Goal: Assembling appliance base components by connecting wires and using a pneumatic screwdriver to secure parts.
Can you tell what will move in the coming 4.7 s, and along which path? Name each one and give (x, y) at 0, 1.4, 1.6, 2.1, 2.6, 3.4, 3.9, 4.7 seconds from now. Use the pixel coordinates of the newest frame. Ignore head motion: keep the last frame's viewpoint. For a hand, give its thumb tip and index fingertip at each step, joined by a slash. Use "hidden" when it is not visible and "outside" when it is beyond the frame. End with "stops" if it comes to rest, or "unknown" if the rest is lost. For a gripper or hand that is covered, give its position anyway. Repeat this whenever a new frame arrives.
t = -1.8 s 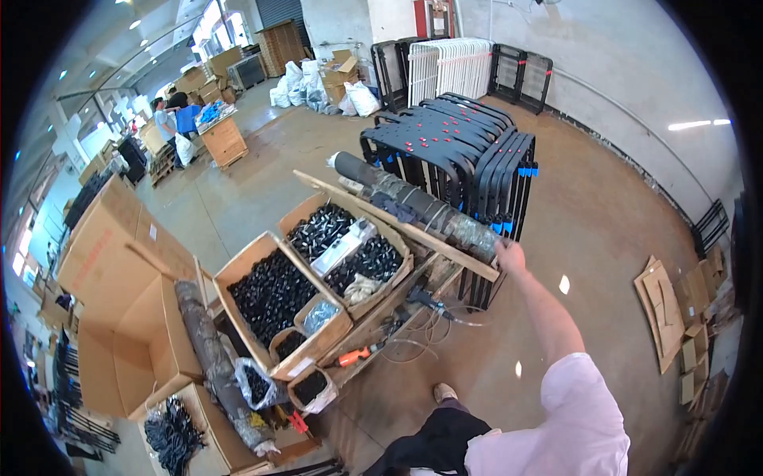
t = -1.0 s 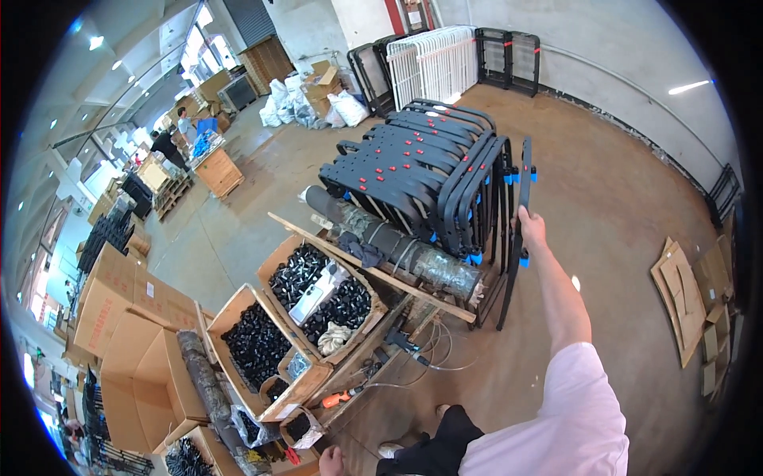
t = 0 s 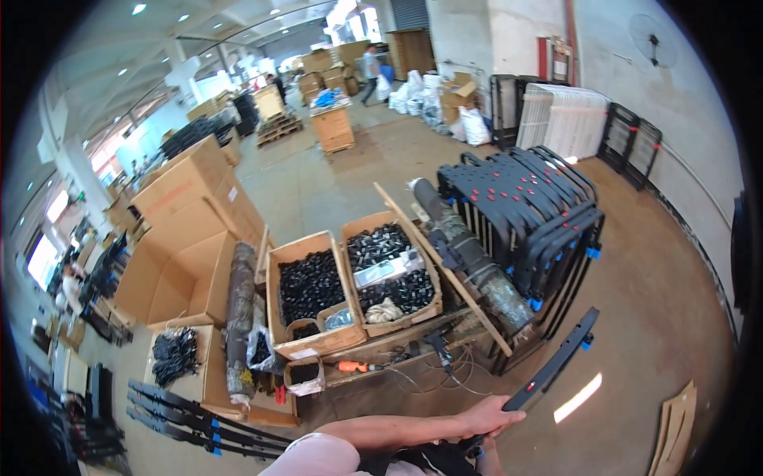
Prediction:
black metal U-shaped frame with blue clips: (542, 378) (341, 324) (360, 327) (379, 312) stops
black pneumatic screwdriver with air hose: (439, 345) (439, 345) (439, 345) (435, 338) (499, 319) (520, 276) (521, 279) (516, 282)
left hand: (525, 412)/(512, 416) (238, 376)/(231, 373) (235, 373)/(227, 367) (313, 316)/(312, 312) (470, 287)/(475, 288) (519, 267)/(521, 273) (519, 274)/(521, 279) (521, 278)/(523, 283)
right hand: (510, 416)/(493, 413) (446, 347)/(444, 343) (454, 359)/(461, 355) (436, 352)/(443, 348) (495, 341)/(505, 345) (510, 288)/(520, 304) (510, 294)/(524, 295) (508, 307)/(514, 311)

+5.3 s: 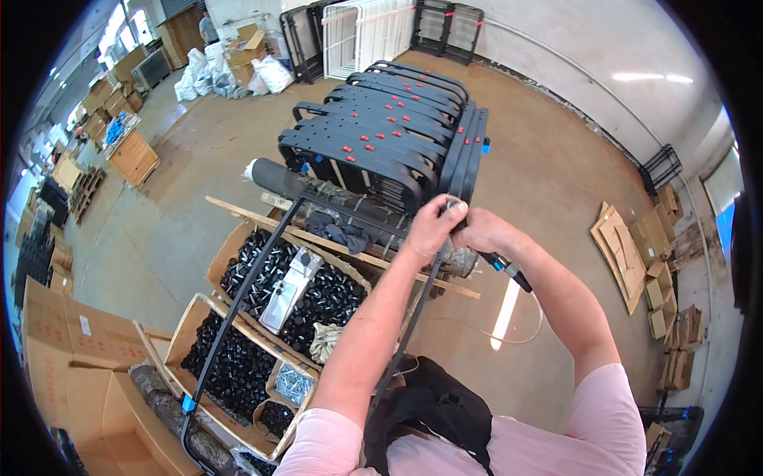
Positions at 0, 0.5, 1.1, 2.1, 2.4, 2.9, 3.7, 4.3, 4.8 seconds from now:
black pneumatic screwdriver with air hose: (465, 228) (300, 170) (297, 167) (297, 169) (292, 163) (218, 273) (211, 295) stops
left hand: (463, 207)/(464, 208) (284, 150)/(293, 153) (279, 150)/(288, 152) (278, 152)/(288, 155) (275, 146)/(281, 151) (194, 258)/(202, 259) (186, 285)/(196, 283) stops
right hand: (459, 245)/(466, 242) (299, 177)/(309, 181) (293, 176)/(304, 179) (298, 180)/(302, 181) (292, 175)/(293, 176) (216, 284)/(230, 281) (210, 308)/(221, 299) (220, 312)/(230, 309) (223, 307)/(224, 305)

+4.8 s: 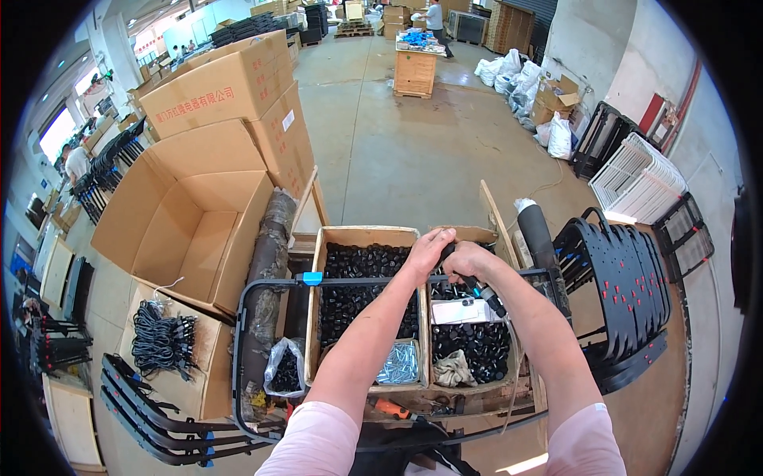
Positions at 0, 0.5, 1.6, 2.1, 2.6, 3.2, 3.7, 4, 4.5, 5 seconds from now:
black pneumatic screwdriver with air hose: (453, 258) (476, 371) (467, 459) (464, 458) (475, 459) (412, 439) (317, 372) (320, 346) (320, 336) (320, 330)
left hand: (450, 231)/(456, 240) (480, 349)/(481, 351) (474, 449)/(474, 444) (471, 449)/(471, 445) (485, 451)/(483, 443) (411, 441)/(405, 429) (317, 346)/(321, 353) (320, 321)/(316, 331) (319, 313)/(314, 323) (319, 313)/(310, 322)
right hand: (448, 273)/(449, 272) (466, 383)/(481, 381) (459, 469)/(473, 455) (457, 471)/(467, 463) (466, 467)/(473, 455) (401, 450)/(412, 425) (324, 399)/(324, 361) (322, 365)/(326, 334) (321, 355)/(328, 326) (320, 351)/(329, 317)

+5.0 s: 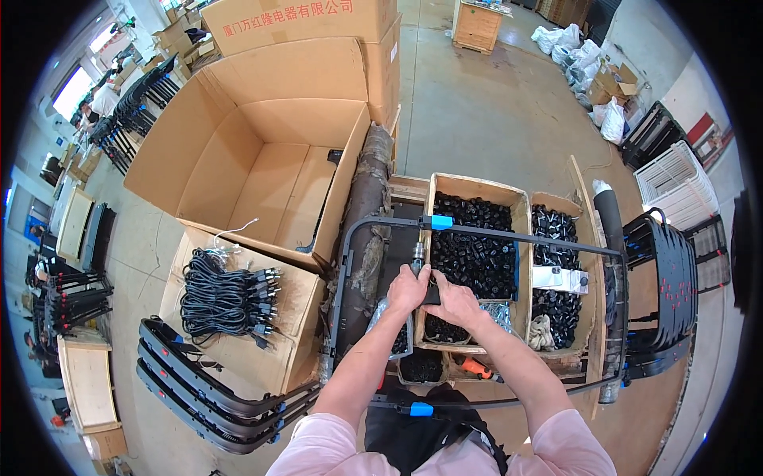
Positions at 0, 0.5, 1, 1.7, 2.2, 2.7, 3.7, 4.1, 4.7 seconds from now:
black pneumatic screwdriver with air hose: (426, 286) (427, 282) (425, 288) (435, 294) (437, 292) (438, 288) (438, 283) (444, 285) (442, 327)
left hand: (428, 267)/(410, 276) (429, 261)/(409, 270) (429, 267)/(405, 273) (441, 278)/(418, 279) (442, 275)/(420, 276) (444, 272)/(420, 271) (447, 267)/(421, 264) (448, 268)/(425, 265) (446, 308)/(424, 310)
right hand: (426, 309)/(438, 272) (427, 303)/(433, 279) (425, 309)/(431, 285) (437, 315)/(448, 286) (442, 314)/(451, 282) (442, 310)/(453, 277) (442, 307)/(446, 284) (444, 309)/(448, 283) (446, 354)/(451, 325)

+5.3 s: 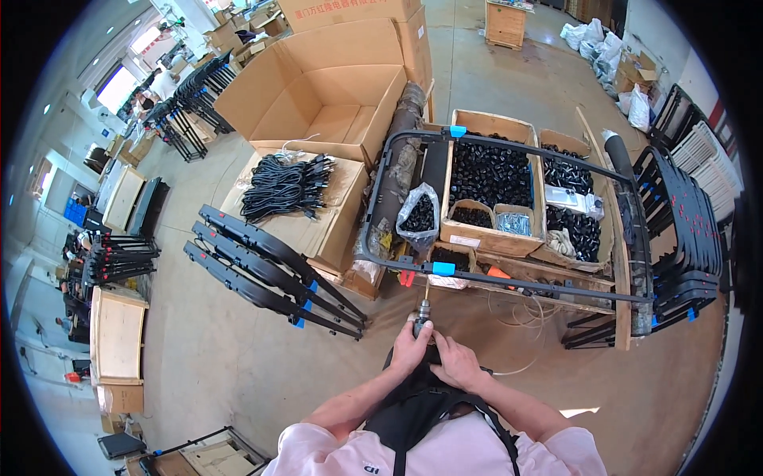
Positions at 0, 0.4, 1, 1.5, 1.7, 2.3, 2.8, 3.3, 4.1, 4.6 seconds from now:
left hand: (429, 323)/(423, 329) (425, 313)/(419, 323) (428, 308)/(418, 316) (429, 302)/(417, 309) (427, 303)/(417, 311) (425, 311)/(415, 320) (442, 317)/(431, 326) (442, 312)/(431, 319) (444, 306)/(430, 311) (443, 317)/(432, 323)
right hand: (433, 367)/(438, 332) (427, 356)/(435, 324) (428, 353)/(439, 319) (428, 346)/(435, 321) (427, 347)/(432, 328) (424, 356)/(431, 335) (440, 360)/(451, 334) (441, 356)/(453, 327) (443, 351)/(448, 328) (443, 359)/(447, 338)

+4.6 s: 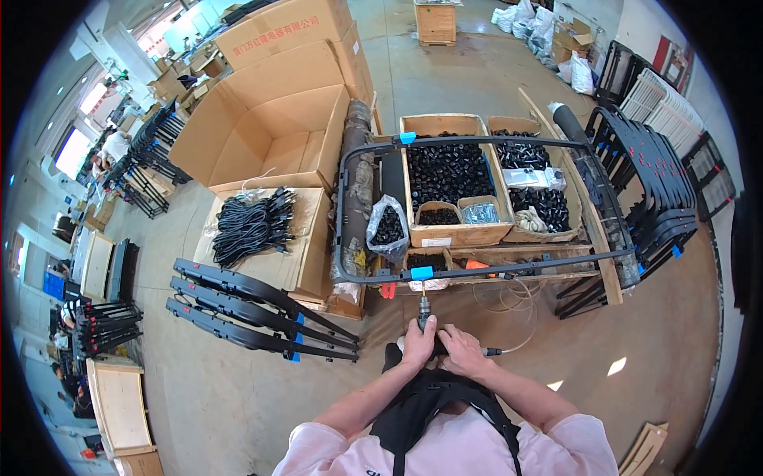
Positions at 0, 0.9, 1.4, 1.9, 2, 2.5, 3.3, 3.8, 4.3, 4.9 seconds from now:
black pneumatic screwdriver with air hose: (434, 340) (541, 304) (544, 285) (577, 255) stops
black round screw-in foot: hidden hidden hidden (521, 195) (535, 192) (572, 141) (573, 144) stops
black round screw-in foot: hidden hidden hidden hidden hidden (553, 213) (612, 252) (625, 262) stops
left hand: (432, 317)/(423, 326) (531, 259)/(529, 257) (538, 213)/(536, 205) (530, 199)/(525, 201) (539, 187)/(539, 192) (575, 144)/(572, 138) (577, 147)/(580, 144) stops
right hand: (442, 358)/(442, 337) (542, 312)/(554, 297) (554, 289)/(561, 274) (572, 245)/(569, 247) (549, 222)/(549, 220) (555, 217)/(552, 214) (610, 257)/(611, 249) (624, 268)/(627, 261) (622, 264)/(626, 262) (623, 259)/(630, 262)

